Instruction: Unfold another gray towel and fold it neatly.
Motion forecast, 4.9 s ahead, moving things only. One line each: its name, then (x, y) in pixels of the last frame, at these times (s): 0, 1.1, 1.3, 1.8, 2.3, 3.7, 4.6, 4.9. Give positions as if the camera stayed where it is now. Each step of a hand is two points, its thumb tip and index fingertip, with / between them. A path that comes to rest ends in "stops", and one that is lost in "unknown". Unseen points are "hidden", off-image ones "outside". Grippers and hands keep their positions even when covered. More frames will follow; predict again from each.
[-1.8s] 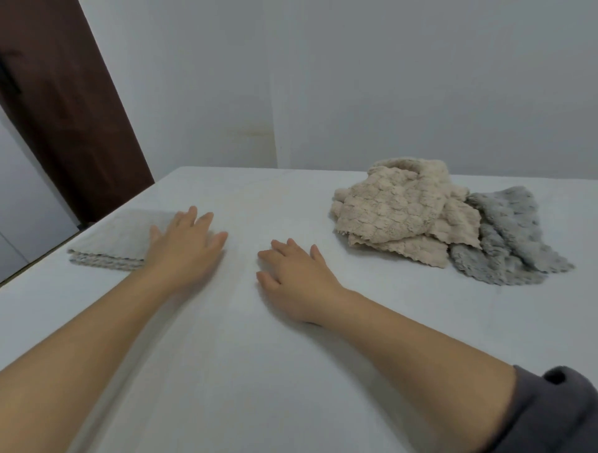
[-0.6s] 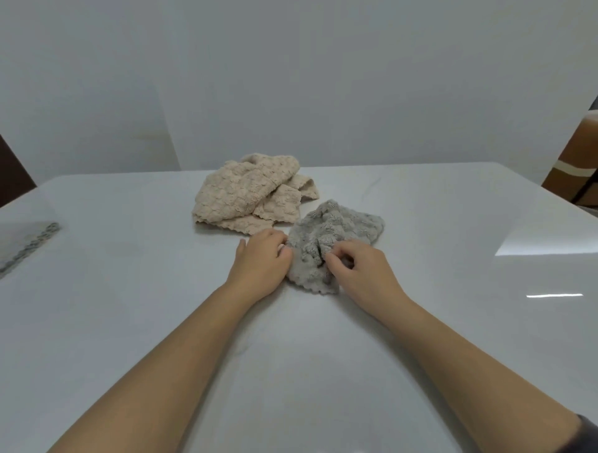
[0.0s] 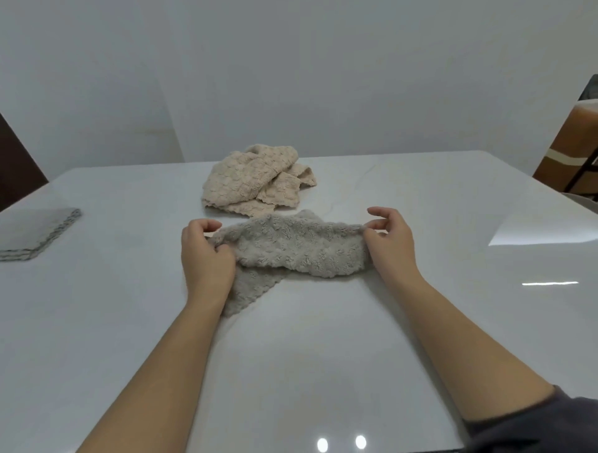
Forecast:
gray textured towel: (290, 248) (291, 256) (298, 253) (295, 277) (298, 303) (297, 302) (290, 307) (290, 307)
left hand: (219, 247)/(217, 225) (246, 253)/(250, 226) (225, 269)/(229, 231) (261, 248)/(268, 264) (252, 243)/(250, 240) (276, 257)/(266, 233) (260, 282)/(253, 252) (260, 282)/(253, 252)
right hand: (366, 230)/(366, 210) (326, 252)/(320, 236) (362, 248)/(346, 228) (326, 243)/(323, 252) (334, 236)/(333, 227) (307, 260)/(313, 233) (278, 254)/(279, 229) (314, 242)/(318, 223)

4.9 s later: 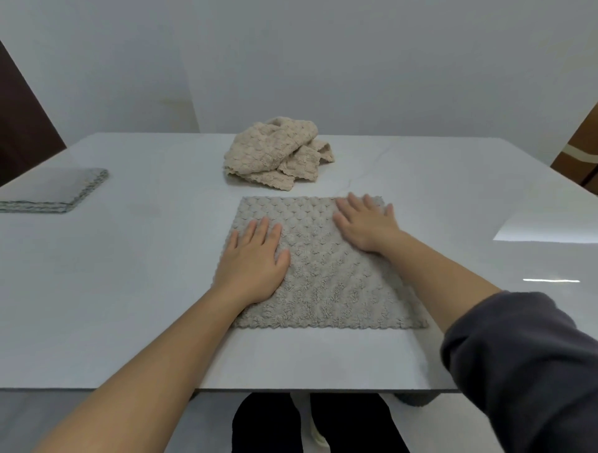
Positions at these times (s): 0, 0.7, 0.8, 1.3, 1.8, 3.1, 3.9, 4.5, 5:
left hand: (284, 244)/(277, 217) (316, 217)/(317, 196) (304, 214)/(303, 195) (299, 235)/(296, 203) (273, 259)/(263, 225) (278, 255)/(271, 226) (306, 226)/(306, 205) (271, 251)/(270, 243) (293, 295)/(293, 292)
right hand: (335, 212)/(338, 196) (332, 221)/(337, 201) (332, 221)/(337, 200) (326, 229)/(329, 202) (348, 262)/(353, 229) (311, 267)/(311, 237) (330, 222)/(328, 203) (363, 245)/(364, 217) (344, 300)/(329, 282)

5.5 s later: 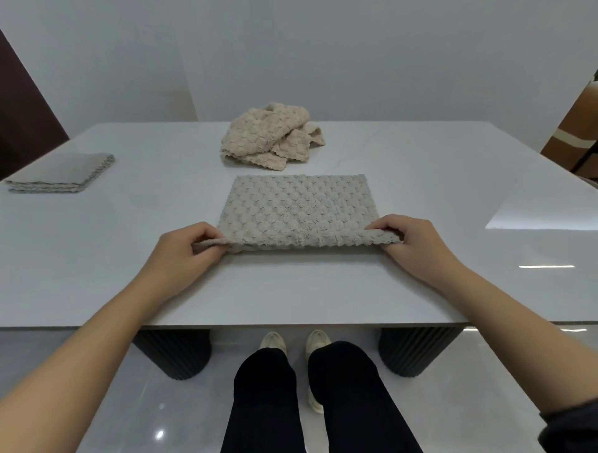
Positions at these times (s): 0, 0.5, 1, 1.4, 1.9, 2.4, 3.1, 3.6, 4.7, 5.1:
gray textured towel: (301, 217) (303, 215) (301, 211) (299, 211) (299, 208) (302, 193) (299, 179) (300, 176) (306, 196) (306, 196)
left hand: (224, 246)/(225, 247) (234, 192)/(232, 209) (245, 190)/(239, 191) (245, 194)/(243, 188) (246, 186)/(250, 172) (234, 166)/(240, 169) (222, 149)/(224, 163) (217, 151)/(220, 152) (244, 165)/(235, 164) (292, 203)/(285, 185)
right hand: (382, 241)/(366, 235) (371, 190)/(384, 211) (358, 190)/(363, 191) (358, 194)/(360, 189) (356, 189)/(353, 173) (363, 162)/(371, 167) (377, 151)/(377, 155) (385, 160)/(385, 155) (364, 176)/(363, 151) (309, 204)/(312, 183)

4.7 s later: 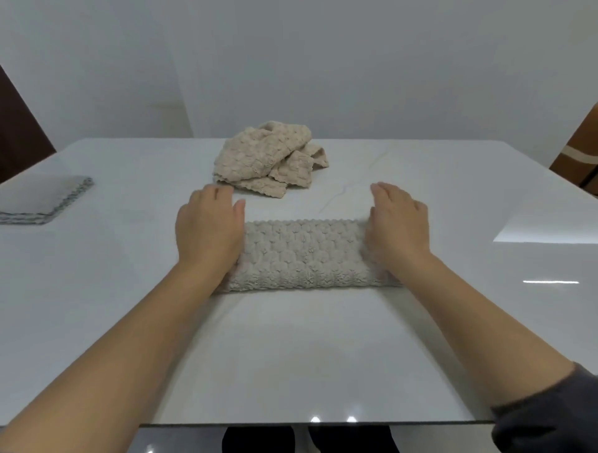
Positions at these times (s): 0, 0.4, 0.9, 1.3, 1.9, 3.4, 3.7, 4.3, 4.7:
left hand: (236, 199)/(226, 195) (292, 240)/(284, 217) (292, 241)/(284, 217) (306, 227)/(294, 199) (283, 239)/(275, 213) (255, 241)/(247, 218) (308, 229)/(297, 198) (281, 243)/(269, 217) (253, 244)/(240, 220)
right hand: (377, 211)/(375, 181) (313, 243)/(316, 217) (328, 240)/(330, 215) (336, 239)/(338, 215) (335, 240)/(338, 215) (345, 239)/(354, 216) stops

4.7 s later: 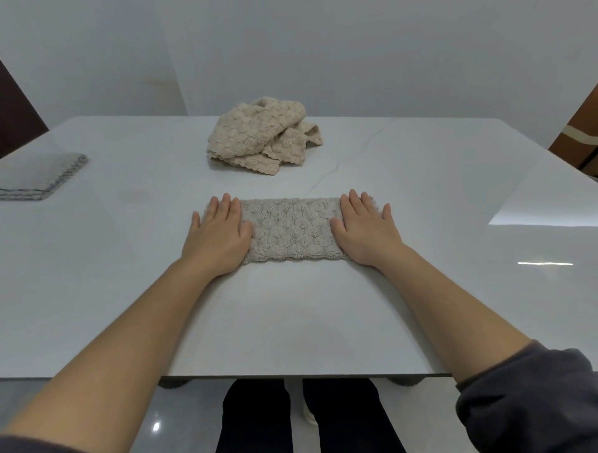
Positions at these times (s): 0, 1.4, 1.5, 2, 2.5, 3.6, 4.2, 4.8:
gray textured towel: (293, 229) (293, 229) (293, 229) (260, 225) (244, 223) (333, 225) (317, 235) (301, 252)
left hand: (246, 219)/(233, 196) (240, 206)/(237, 184) (224, 202)/(223, 186) (238, 202)/(222, 207) (216, 182)/(215, 194) (310, 224)/(310, 196) (270, 210)/(274, 197) (278, 250)/(272, 250)
right hand: (336, 216)/(346, 194) (322, 210)/(325, 185) (309, 211)/(310, 184) (289, 219)/(290, 193) (275, 207)/(275, 182) (342, 206)/(355, 181) (330, 201)/(332, 175) (304, 210)/(311, 198)

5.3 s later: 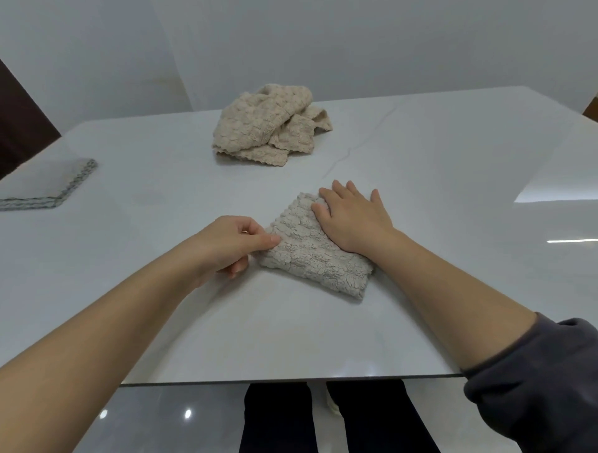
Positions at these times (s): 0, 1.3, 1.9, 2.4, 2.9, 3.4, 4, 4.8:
gray textured towel: (313, 247) (317, 247) (317, 249) (319, 251) (309, 252) (309, 252) (305, 253) (295, 245)
left hand: (279, 239)/(260, 243) (299, 224)/(291, 197) (301, 226)/(292, 198) (300, 226)/(291, 198) (293, 226)/(285, 190) (297, 239)/(286, 207) (283, 300)/(286, 217) (276, 223)/(259, 190)
right hand: (317, 200)/(322, 192) (364, 217)/(353, 205) (341, 252)/(322, 211) (361, 264)/(341, 223) (323, 228)/(323, 190) (315, 241)/(318, 208) (328, 215)/(317, 192) (305, 221)/(303, 187)

